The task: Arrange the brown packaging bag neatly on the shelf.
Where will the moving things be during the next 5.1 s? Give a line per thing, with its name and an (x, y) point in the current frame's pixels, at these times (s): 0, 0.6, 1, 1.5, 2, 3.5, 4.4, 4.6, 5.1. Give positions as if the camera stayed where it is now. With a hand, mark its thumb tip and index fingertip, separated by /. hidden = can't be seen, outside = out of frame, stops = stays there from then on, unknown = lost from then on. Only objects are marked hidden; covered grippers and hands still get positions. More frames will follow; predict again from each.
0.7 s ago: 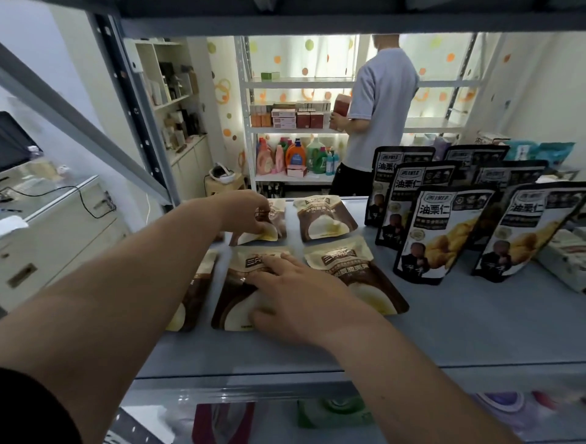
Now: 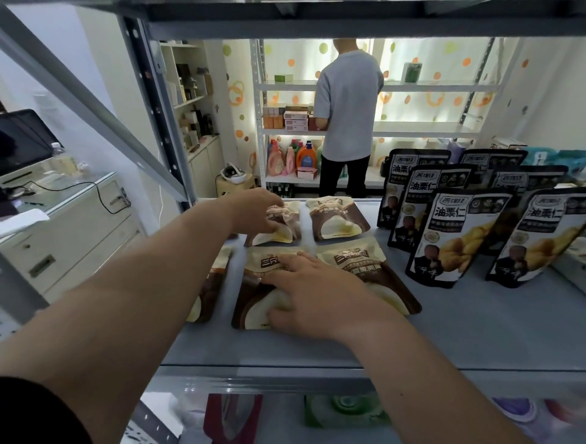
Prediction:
brown and cream snack bag: (371, 275) (371, 275) (371, 275) (371, 275) (371, 275) (359, 282) (366, 281) stops
brown and cream snack bag: (209, 287) (188, 283) (178, 285) (176, 289) (165, 288) (185, 255) stops
brown and cream snack bag: (276, 224) hidden hidden hidden (258, 230) (280, 220) (269, 211) stops
brown and cream snack bag: hidden (202, 221) (204, 220) (210, 216) stops
left hand: (280, 226)/(284, 203) (204, 271)/(210, 251) (194, 298)/(200, 277) (202, 300)/(206, 268) (221, 289)/(225, 255) (282, 230)/(291, 231) (329, 228)/(357, 219) (329, 228)/(351, 224) (324, 226)/(343, 198)
right hand: (267, 309)/(259, 273) (232, 235)/(224, 223) (212, 227)/(209, 214) (207, 222)/(208, 211) (243, 222)/(233, 218) (336, 297)/(339, 258) (336, 299)/(341, 262) (338, 300)/(342, 264) (341, 296)/(341, 262)

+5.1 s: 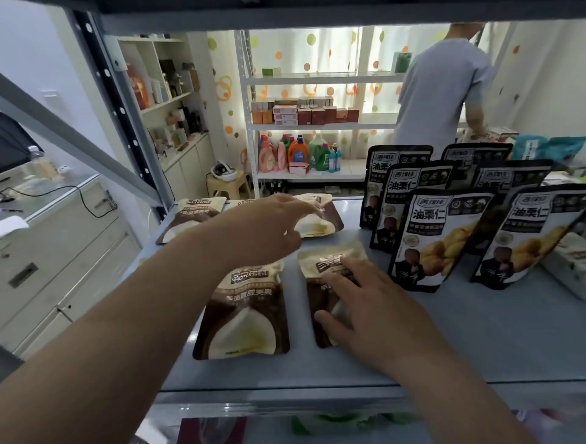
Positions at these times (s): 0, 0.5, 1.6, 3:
brown and cream snack bag: (245, 308) (250, 302) (229, 301) (224, 300)
brown and cream snack bag: (339, 293) (328, 296) (292, 313) (292, 313)
brown and cream snack bag: (144, 271) (144, 271) (131, 309) (120, 318)
left hand: (299, 232)/(319, 201) (271, 320)/(279, 270) (151, 326)/(169, 302) (253, 370)/(262, 313)
right hand: (316, 308)/(319, 269) (309, 313)/(310, 270) (213, 342)/(220, 290) (307, 368)/(310, 322)

